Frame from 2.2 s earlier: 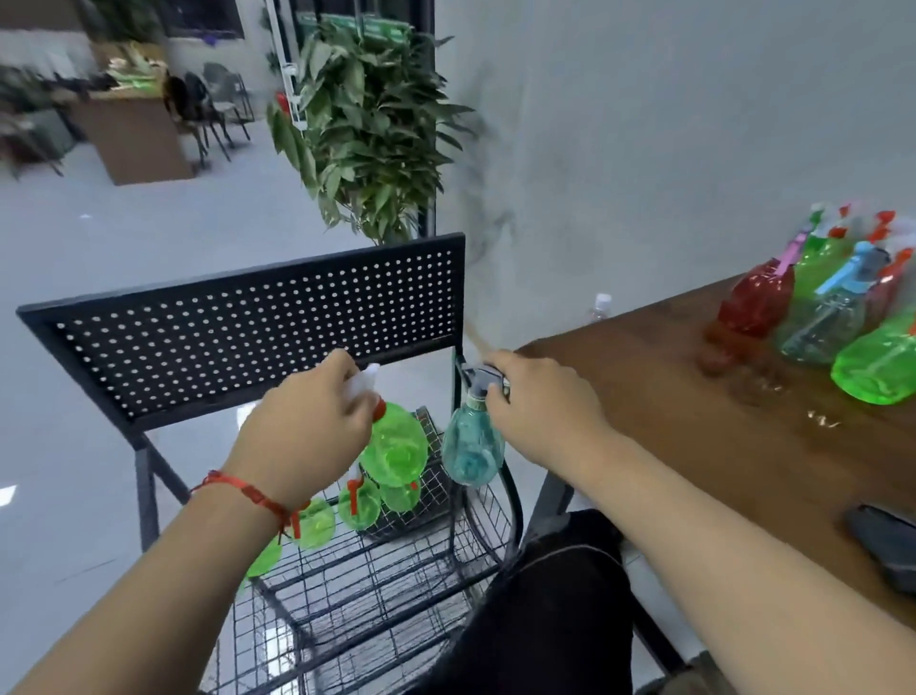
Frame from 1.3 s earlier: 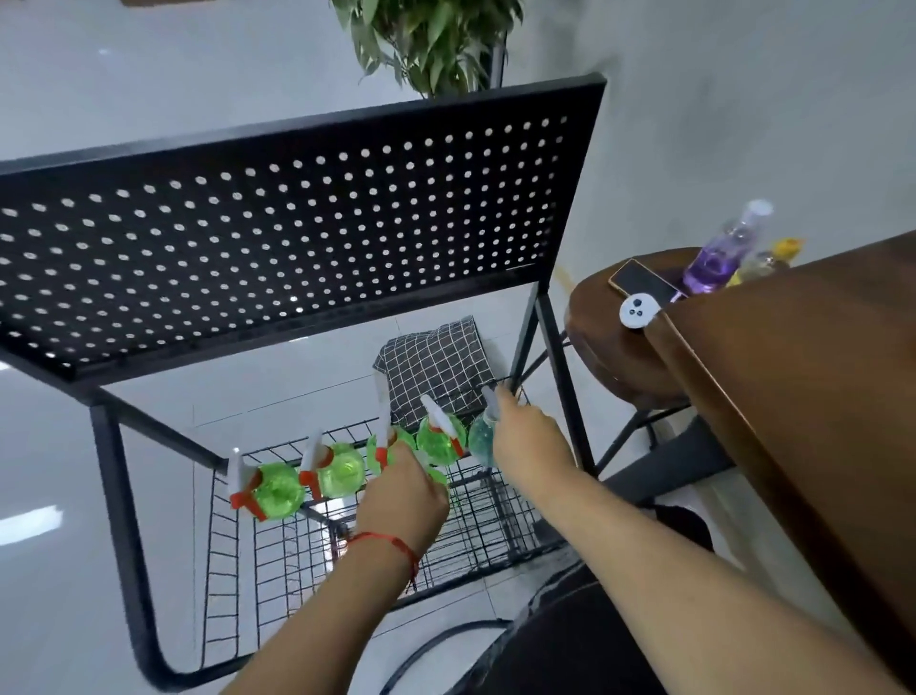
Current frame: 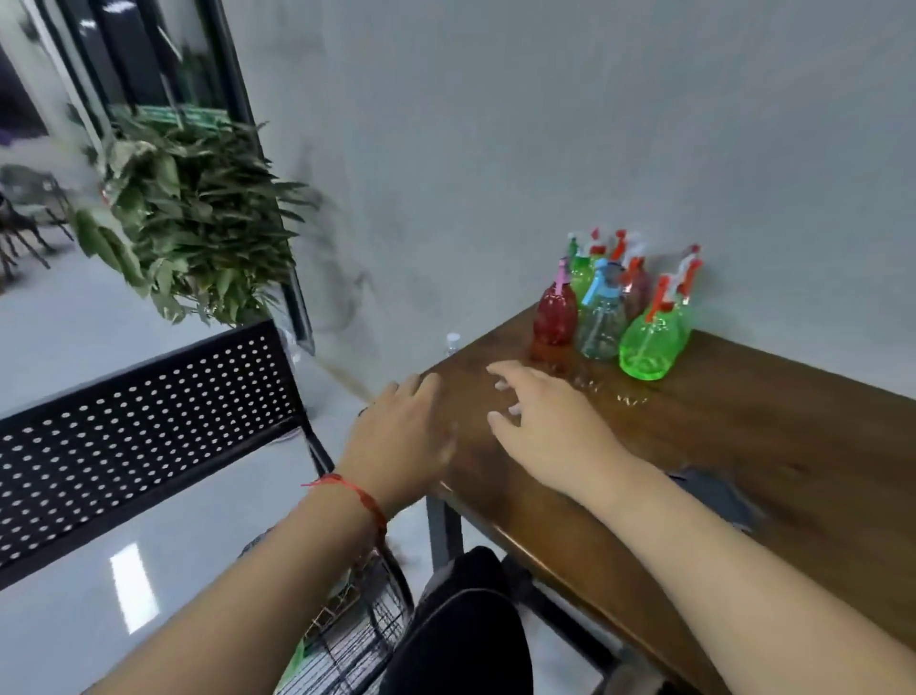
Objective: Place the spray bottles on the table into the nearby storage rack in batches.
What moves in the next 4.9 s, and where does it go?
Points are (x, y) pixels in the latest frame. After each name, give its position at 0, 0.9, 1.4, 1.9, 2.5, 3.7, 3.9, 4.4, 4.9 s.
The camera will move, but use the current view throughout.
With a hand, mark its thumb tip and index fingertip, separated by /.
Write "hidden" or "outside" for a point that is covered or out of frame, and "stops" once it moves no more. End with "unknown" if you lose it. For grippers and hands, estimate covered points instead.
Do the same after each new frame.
pale blue spray bottle with blue trigger: (601, 321) (621, 314) (489, 362) (190, 568) (195, 677) outside outside hidden hidden
green spray bottle with red trigger: (650, 341) (653, 341) (538, 395) (331, 508) (330, 594) (316, 611) stops
green spray bottle with red trigger: (678, 311) (678, 311) (678, 311) (678, 311) (678, 311) (678, 311) (678, 311) (666, 323) (670, 331)
left hand: (455, 422)/(440, 395) (601, 291)/(597, 271) (462, 346)/(458, 329) (174, 529)/(162, 543) (167, 690)/(142, 653) (271, 535)/(246, 502) (358, 470)/(343, 433) (572, 272)/(564, 254) (572, 251)/(562, 261)
right hand: (490, 407)/(485, 361) (684, 295)/(686, 268) (561, 341)/(549, 309) (328, 447)/(311, 417) (331, 554)/(322, 547) (343, 495)/(340, 464) (427, 431)/(424, 392) (681, 286)/(683, 274) (701, 255)/(706, 246)

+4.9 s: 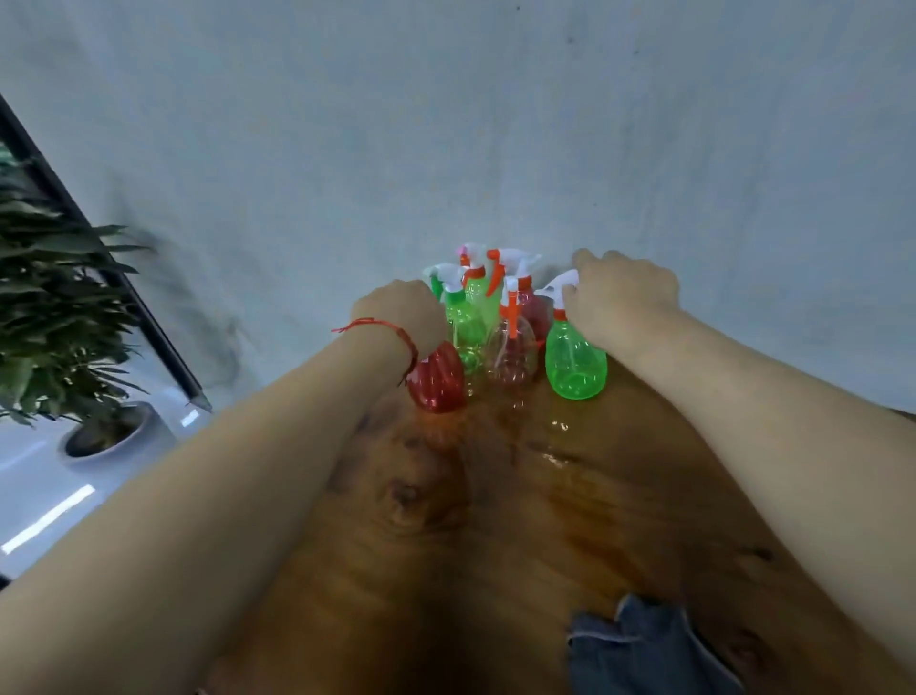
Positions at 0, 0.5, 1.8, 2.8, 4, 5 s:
red spray bottle with pink trigger: (437, 377) (362, 442) outside outside hidden hidden
green spray bottle with red trigger: (574, 357) (535, 436) outside outside hidden hidden
green spray bottle with green trigger: (461, 324) (461, 324) (461, 324) (461, 324) (461, 324) (445, 364)
clear pink spray bottle: (511, 345) (511, 345) (511, 345) (511, 345) (511, 345) (493, 369)
left hand: (423, 302)/(413, 316) (306, 420)/(278, 434) outside outside (376, 435)/(366, 401) (392, 352)/(406, 328)
right hand: (584, 282)/(589, 267) (561, 372)/(565, 351) outside outside (500, 445)/(493, 428) (522, 342)/(516, 297)

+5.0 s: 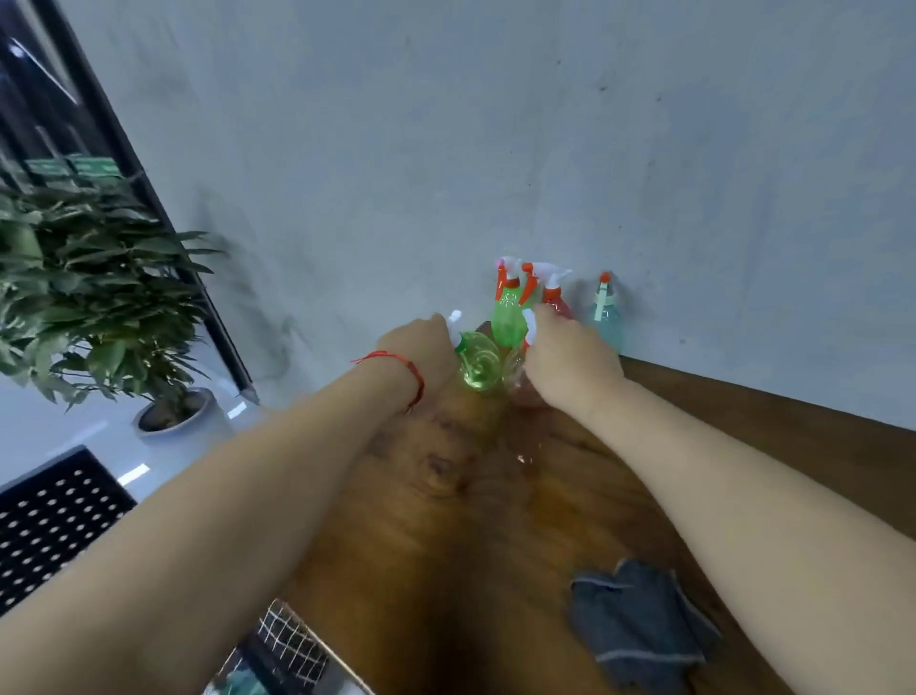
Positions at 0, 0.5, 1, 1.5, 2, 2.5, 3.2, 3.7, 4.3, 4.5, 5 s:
green spray bottle with green trigger: (478, 360) outside outside outside outside hidden hidden hidden hidden hidden hidden
clear pink spray bottle: (520, 365) (213, 626) outside outside outside outside stops
red spray bottle with white head: (554, 301) (554, 301) (554, 301) (554, 301) (554, 301) (554, 301) (554, 301) (554, 301) (548, 335) (546, 342) (381, 485)
teal spray bottle with red nozzle: (604, 318) (604, 318) (604, 318) (604, 318) (604, 318) (604, 318) (604, 318) (604, 318) (586, 344) (587, 345) (452, 460)
left hand: (434, 345)/(447, 326) (24, 684)/outside outside outside outside outside (228, 686)/(215, 641) (495, 316)/(490, 288) (545, 291)/(535, 282) (541, 303)/(533, 292) (361, 416)/(360, 408)
right hand: (544, 340)/(542, 303) (239, 603)/(202, 543) outside outside outside outside (258, 658)/(247, 575) (565, 320)/(566, 308) (598, 297)/(597, 273) (603, 311)/(599, 278) (476, 430)/(458, 383)

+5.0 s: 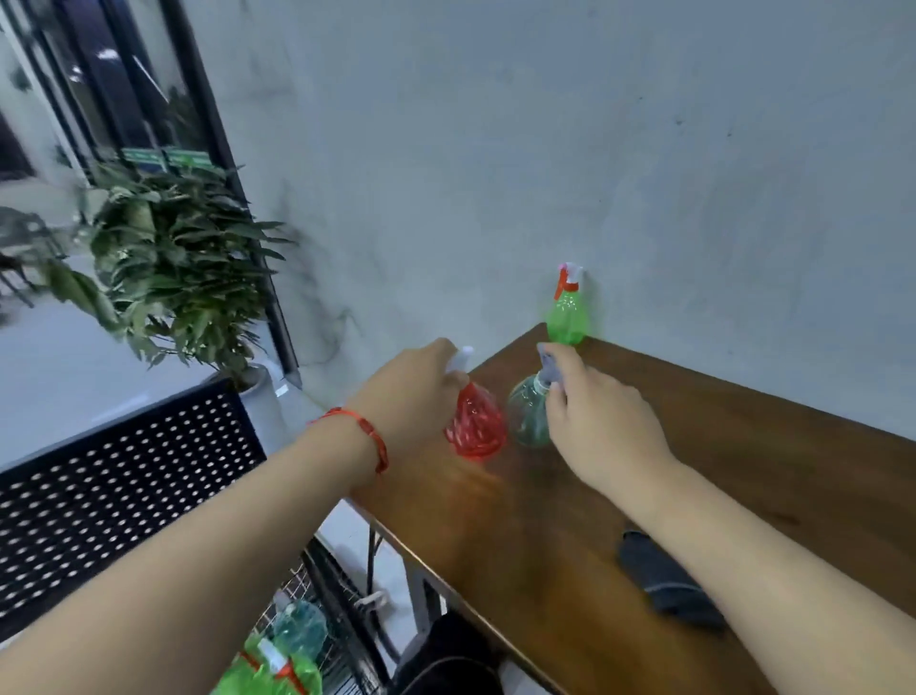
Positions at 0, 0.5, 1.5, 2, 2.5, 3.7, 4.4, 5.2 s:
red spray bottle with white head: (474, 420) (175, 649) outside outside outside hidden hidden outside
teal spray bottle with red nozzle: (531, 408) (258, 597) outside outside outside hidden hidden outside
green spray bottle with pink nozzle: (568, 312) (568, 312) (568, 312) (568, 312) (568, 312) (568, 312) (556, 323) (275, 545)
left hand: (464, 363)/(458, 361) (126, 593)/(111, 633) outside outside outside (502, 385)/(493, 344) (500, 357)/(490, 323) (202, 615)/(183, 567)
right hand: (561, 379)/(547, 343) (262, 573)/(243, 522) outside outside outside (556, 359)/(556, 335) (564, 288)/(567, 284) (259, 507)/(256, 504)

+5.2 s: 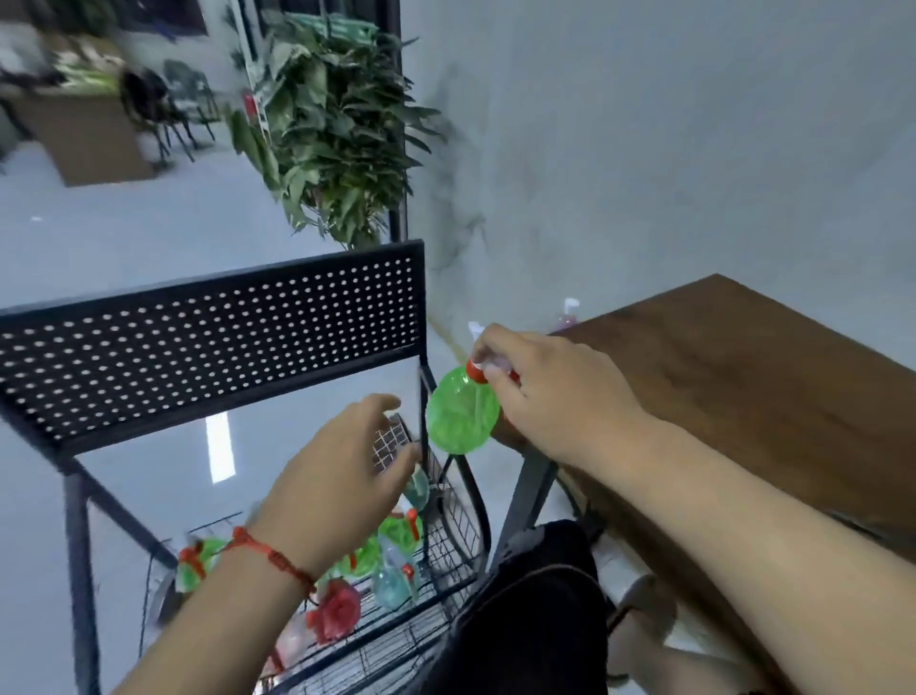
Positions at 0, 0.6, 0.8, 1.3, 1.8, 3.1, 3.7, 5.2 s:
green spray bottle with pink nozzle: (462, 407) (429, 520) (421, 537) (423, 541) (428, 547) (423, 540) hidden (426, 545)
left hand: (415, 442)/(395, 398) (325, 549)/(315, 528) (326, 566)/(314, 543) (362, 530)/(355, 511) (420, 475)/(403, 460) (404, 476)/(388, 436) (373, 478)/(361, 462) (344, 530)/(333, 508)
right hand: (485, 365)/(477, 362) (444, 497)/(423, 473) (452, 521)/(425, 502) (438, 528)/(429, 520) (432, 538)/(444, 528) (413, 524)/(442, 500) (396, 504)/(412, 524) (376, 540)/(399, 550)

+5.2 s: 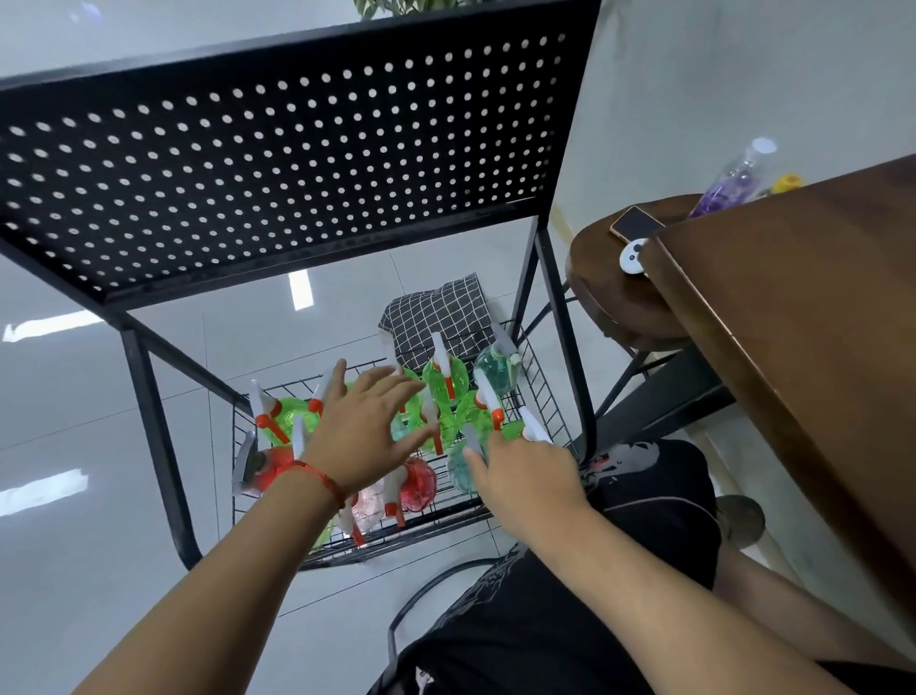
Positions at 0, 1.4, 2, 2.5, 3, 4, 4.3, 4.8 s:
green spray bottle with red trigger: (301, 437) (301, 437) (301, 437) (301, 437) (304, 466) (289, 472) stops
green spray bottle with green trigger: (321, 535) (321, 535) (321, 535) (321, 535) (321, 535) (298, 522) (286, 525) (266, 531)
left hand: (435, 424)/(420, 390) (370, 461)/(366, 418) (322, 406)/(332, 385) (315, 404)/(310, 362) (302, 469)/(299, 429) (237, 583)/(259, 503) (248, 563)/(260, 494) (241, 502)/(240, 459)
right hand: (471, 441)/(494, 450) (400, 385)/(388, 355) (404, 384)/(381, 361) (342, 534)/(326, 491) (336, 531)/(331, 493) (257, 413)/(236, 396) (273, 413)/(262, 411) (267, 415)/(267, 414)

